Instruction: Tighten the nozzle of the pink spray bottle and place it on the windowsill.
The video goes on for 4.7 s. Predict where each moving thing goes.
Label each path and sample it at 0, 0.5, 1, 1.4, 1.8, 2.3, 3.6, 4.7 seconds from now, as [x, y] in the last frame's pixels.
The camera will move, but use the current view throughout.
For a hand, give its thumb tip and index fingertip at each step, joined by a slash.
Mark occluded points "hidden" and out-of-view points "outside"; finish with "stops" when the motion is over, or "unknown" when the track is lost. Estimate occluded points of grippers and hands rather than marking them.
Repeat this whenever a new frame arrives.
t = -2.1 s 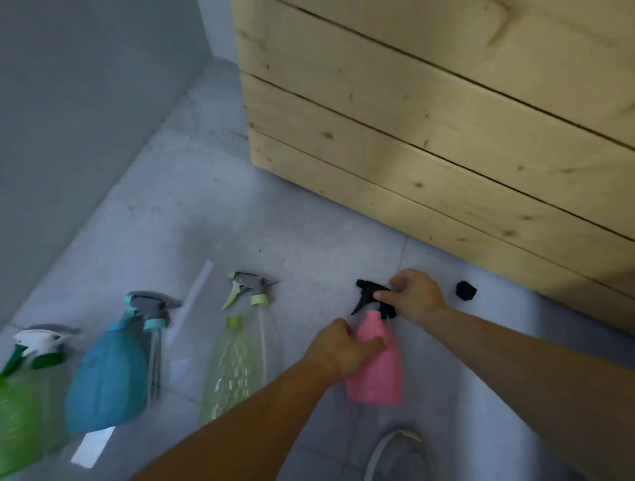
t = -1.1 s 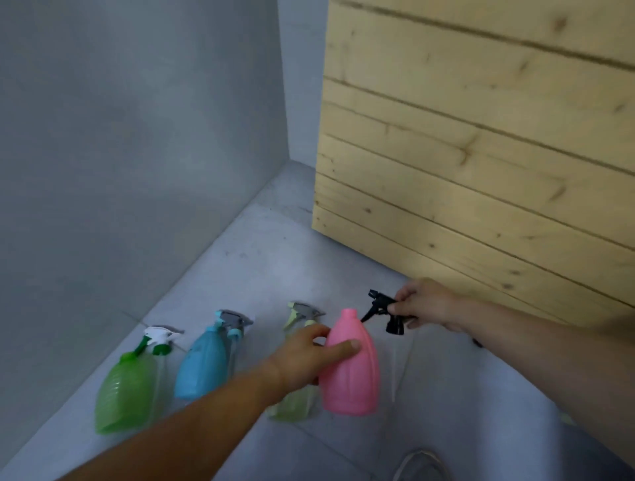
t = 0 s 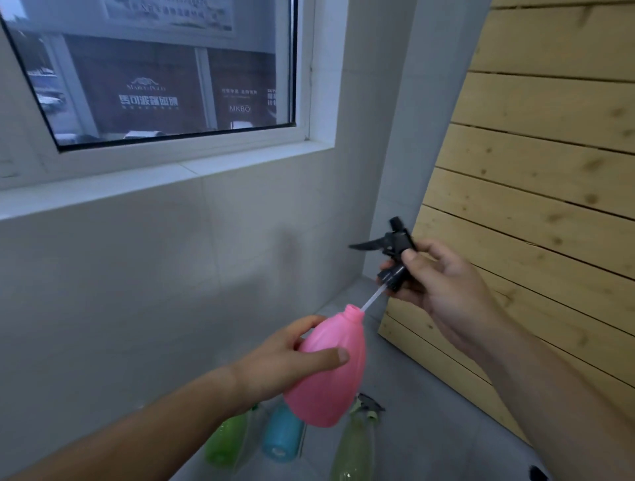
pink spray bottle: [328, 369] [348, 371] [348, 379] [349, 373] [353, 372] [357, 370] [365, 355] [370, 350]
black trigger nozzle: [396, 248] [377, 271] [379, 267] [383, 270] [385, 267] [382, 269] [384, 247] [378, 253]
left hand: [345, 356]/[345, 331] [361, 337]/[362, 326] [358, 329]/[376, 341] [358, 328]/[377, 346] unknown
right hand: [402, 257]/[391, 252] [378, 304]/[368, 275] [381, 301]/[363, 264] [382, 303]/[366, 265] [386, 300]/[366, 260] [381, 297]/[367, 268] [389, 275]/[369, 256] [381, 277]/[367, 261]

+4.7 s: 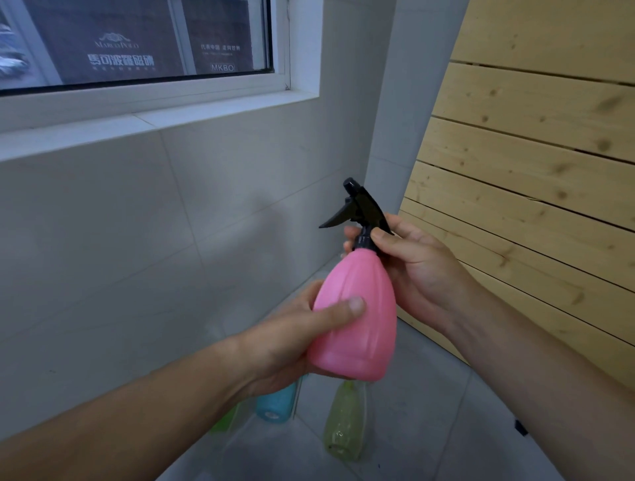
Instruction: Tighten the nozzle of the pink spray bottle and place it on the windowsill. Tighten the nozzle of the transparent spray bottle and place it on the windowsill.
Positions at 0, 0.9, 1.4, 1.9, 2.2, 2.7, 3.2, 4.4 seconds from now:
pink spray bottle: [354, 317] [354, 311] [343, 311] [330, 284] [308, 238] [267, 84] [263, 66] [262, 64]
black trigger nozzle: [364, 210] [360, 218] [357, 212] [338, 186] [299, 131] outside outside outside
left hand: [370, 321]/[362, 288] [387, 321]/[354, 276] [360, 307]/[343, 278] [354, 286]/[322, 241] [302, 219]/[299, 203] [261, 71]/[251, 56] [264, 54]/[247, 48] [300, 132]/[283, 126]
right hand: [368, 236]/[352, 220] [355, 232]/[361, 236] [363, 233]/[357, 230] [367, 219]/[356, 212] [329, 226]/[323, 200] [278, 70]/[283, 51] [272, 53]/[276, 49] [319, 144]/[324, 137]

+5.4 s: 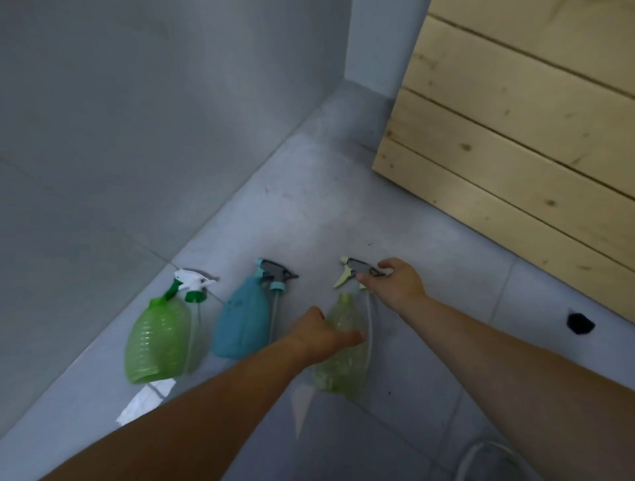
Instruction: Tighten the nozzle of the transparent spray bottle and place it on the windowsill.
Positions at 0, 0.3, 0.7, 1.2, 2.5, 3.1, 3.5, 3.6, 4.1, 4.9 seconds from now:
transparent yellowish spray bottle: [342, 346] [343, 347] [332, 334] hidden hidden hidden hidden hidden hidden hidden
gray and pale green trigger nozzle: [360, 270] [358, 271] [362, 244] outside hidden hidden outside outside hidden hidden
left hand: [365, 330]/[326, 319] [360, 337]/[331, 334] [358, 327]/[320, 308] outside/[218, 336] unknown
right hand: [355, 274]/[376, 269] [351, 278]/[371, 282] [358, 254]/[364, 254] unknown

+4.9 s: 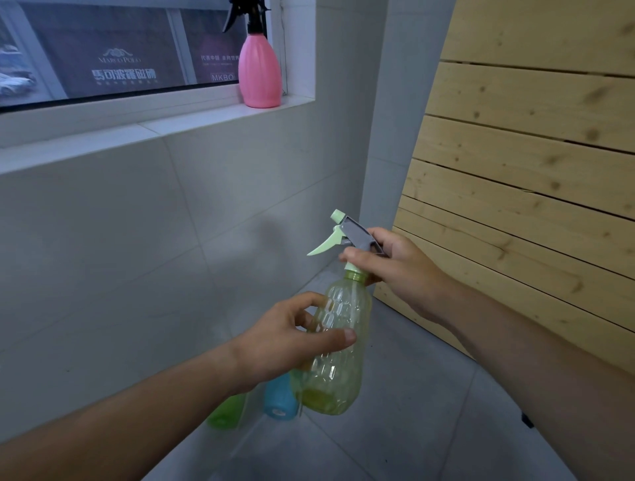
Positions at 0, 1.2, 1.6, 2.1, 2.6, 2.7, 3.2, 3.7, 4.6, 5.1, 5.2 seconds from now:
transparent yellowish spray bottle: [338, 344] [334, 338] [334, 339] [332, 335] [332, 329] [333, 324] [323, 320] [288, 240] [211, 69] stops
gray and pale green trigger nozzle: [354, 235] [353, 233] [355, 231] [353, 227] [351, 214] [349, 211] [346, 212] [253, 105] outside outside outside
left hand: [356, 336]/[346, 318] [357, 336]/[341, 309] [360, 337]/[341, 306] [356, 335]/[340, 310] [343, 304]/[348, 302] [346, 303]/[345, 297] [337, 292]/[334, 289] [279, 226]/[285, 213] [208, 56]/[196, 49] [206, 62]/[194, 56] [208, 64]/[192, 56]
right hand: [347, 255]/[343, 244] [343, 254]/[341, 245] [344, 253]/[341, 244] [352, 258]/[342, 245] [358, 246]/[341, 234] [356, 244]/[342, 234] [347, 240]/[339, 234] [301, 241]/[295, 221] [215, 56]/[217, 50] [218, 70]/[222, 57] [217, 71]/[223, 58]

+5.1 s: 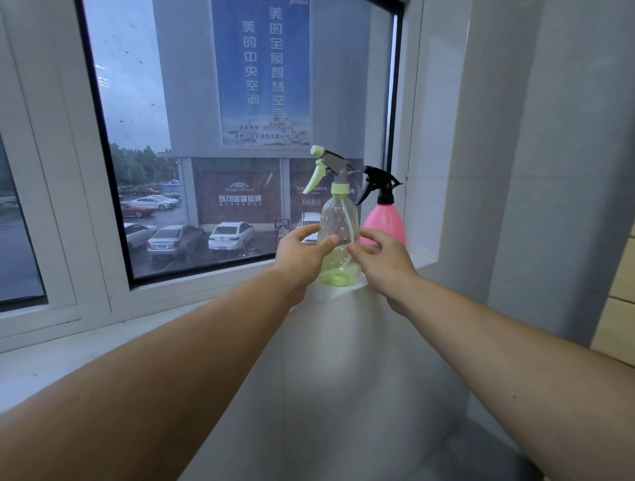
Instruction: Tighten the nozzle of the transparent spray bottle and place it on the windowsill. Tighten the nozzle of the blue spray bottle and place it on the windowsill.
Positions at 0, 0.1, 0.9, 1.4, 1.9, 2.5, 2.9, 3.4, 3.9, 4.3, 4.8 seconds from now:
gray and pale green trigger nozzle: [333, 165] [333, 165] [365, 193] stops
left hand: [339, 238]/[325, 228] [340, 239]/[322, 227] [398, 405]/[379, 385] outside outside outside outside outside outside outside outside
right hand: [349, 245]/[353, 230] [348, 245]/[354, 230] [434, 398]/[433, 383] outside outside outside outside outside outside outside outside

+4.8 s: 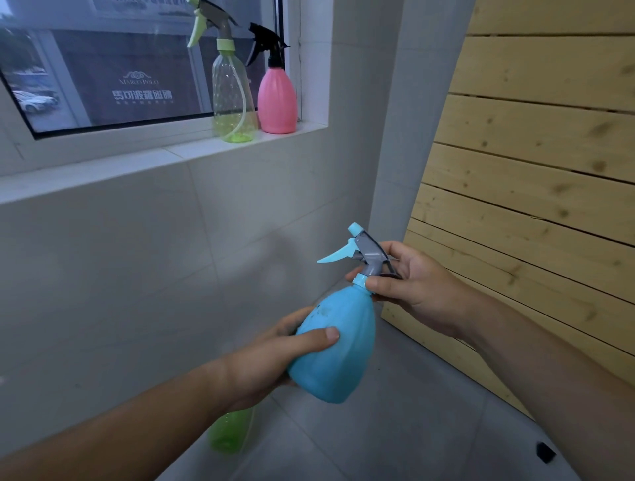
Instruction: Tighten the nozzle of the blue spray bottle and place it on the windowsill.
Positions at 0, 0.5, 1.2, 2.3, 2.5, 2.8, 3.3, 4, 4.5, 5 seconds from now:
blue spray bottle: [334, 344] [338, 337] [331, 339] [325, 338] [323, 338] [315, 335] [309, 322] [162, 97] [156, 104] [164, 104]
gray and blue trigger nozzle: [368, 252] [368, 251] [356, 255] [349, 238] [343, 240] [342, 242] [336, 233] outside [135, 25] [141, 26]
left hand: [338, 333]/[344, 309] [346, 325]/[352, 308] [356, 331]/[356, 314] [343, 308]/[357, 305] [347, 312]/[352, 299] [350, 318]/[341, 305] [340, 300]/[329, 293] [172, 89]/[170, 86] [165, 87]/[153, 100] [170, 91]/[155, 101]
right hand: [365, 281]/[357, 257] [362, 273]/[358, 257] [357, 269]/[349, 261] [354, 259]/[340, 260] [350, 261]/[333, 267] [347, 262]/[333, 272] [348, 257]/[333, 263] [191, 106]/[193, 76] [182, 109]/[186, 88] [184, 112]/[195, 85]

